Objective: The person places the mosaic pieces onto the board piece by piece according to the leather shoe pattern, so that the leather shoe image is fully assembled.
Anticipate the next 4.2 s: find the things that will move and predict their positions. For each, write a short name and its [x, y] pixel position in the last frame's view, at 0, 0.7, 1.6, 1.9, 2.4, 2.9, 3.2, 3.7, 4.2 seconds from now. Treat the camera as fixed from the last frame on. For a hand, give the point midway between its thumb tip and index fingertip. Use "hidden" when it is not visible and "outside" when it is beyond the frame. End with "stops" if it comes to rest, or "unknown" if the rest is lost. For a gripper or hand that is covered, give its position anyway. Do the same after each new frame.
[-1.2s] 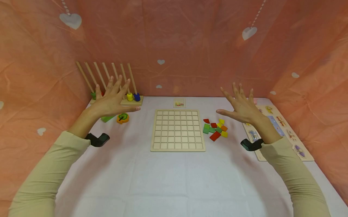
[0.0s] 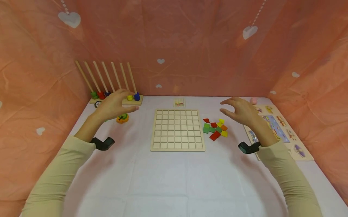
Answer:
yellow trapezoid tile: [222, 121] [222, 121] [221, 120] [221, 120] [222, 120] [201, 114] [183, 117] [166, 124] [164, 127]
left hand: [134, 103] [145, 123] [150, 128] stops
right hand: [219, 107] [218, 117] [218, 119] [219, 119] [219, 120] [198, 115] [179, 118] [164, 122] [161, 124]

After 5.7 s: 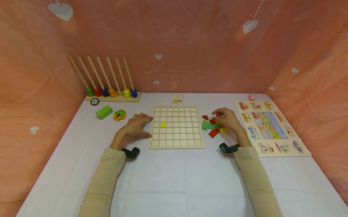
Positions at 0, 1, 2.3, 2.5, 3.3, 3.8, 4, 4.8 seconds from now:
yellow trapezoid tile: hidden [214, 113] [175, 124] stops
orange square tile: [222, 125] [222, 125] [222, 125] [222, 125] [222, 125] [222, 125] [223, 124] [212, 120]
right hand: [210, 116] [211, 114] [172, 123] [171, 124] [194, 116] [218, 122] [220, 124] [208, 119]

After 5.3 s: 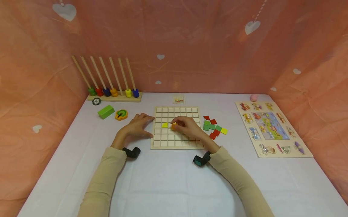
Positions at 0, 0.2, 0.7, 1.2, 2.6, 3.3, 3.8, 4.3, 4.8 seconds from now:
orange square tile: [174, 127] [167, 128] [164, 130] stops
yellow square tile: [225, 131] [225, 131] [225, 131] [225, 131] [224, 129] [224, 126] [193, 126] [172, 129] [171, 130]
right hand: [171, 125] [166, 126] [162, 129] [162, 131] [222, 129] [222, 127] [190, 126] [170, 127] [168, 129]

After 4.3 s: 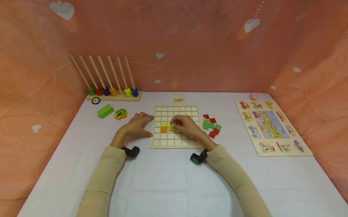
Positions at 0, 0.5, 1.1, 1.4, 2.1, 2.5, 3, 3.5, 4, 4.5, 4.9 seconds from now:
green square tile: [212, 125] [212, 125] [212, 125] [211, 125] [211, 125] [211, 124] [212, 124] [192, 121] [164, 133] stops
right hand: [170, 126] [168, 128] [176, 121] [193, 117] [209, 125] [208, 125] [209, 125] [190, 121] [162, 132] [162, 133] [182, 120]

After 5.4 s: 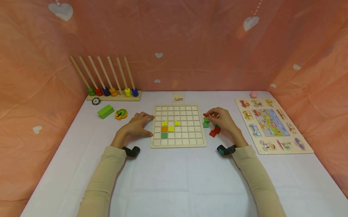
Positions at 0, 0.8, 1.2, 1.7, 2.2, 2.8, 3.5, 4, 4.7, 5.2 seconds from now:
red square tile: hidden [214, 117] [198, 121] [174, 133] [171, 135] stops
red square tile: [213, 133] [213, 133] [213, 133] [213, 133] [213, 133] [213, 133] [212, 133] [212, 132] [181, 132] [178, 135]
right hand: [205, 116] [211, 118] [196, 122] [173, 135] [170, 138] [183, 127] [209, 132] [208, 133] [179, 132] [176, 134]

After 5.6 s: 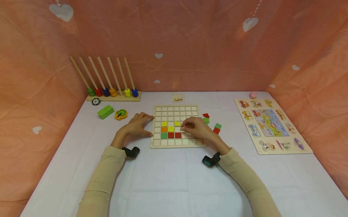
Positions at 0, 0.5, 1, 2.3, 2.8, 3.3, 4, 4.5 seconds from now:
light green square tile: [206, 121] [206, 121] [206, 120] [198, 124] [185, 135] stops
right hand: [181, 129] [202, 121] [207, 121] [198, 125] [185, 137] [186, 134] [211, 124] [216, 126]

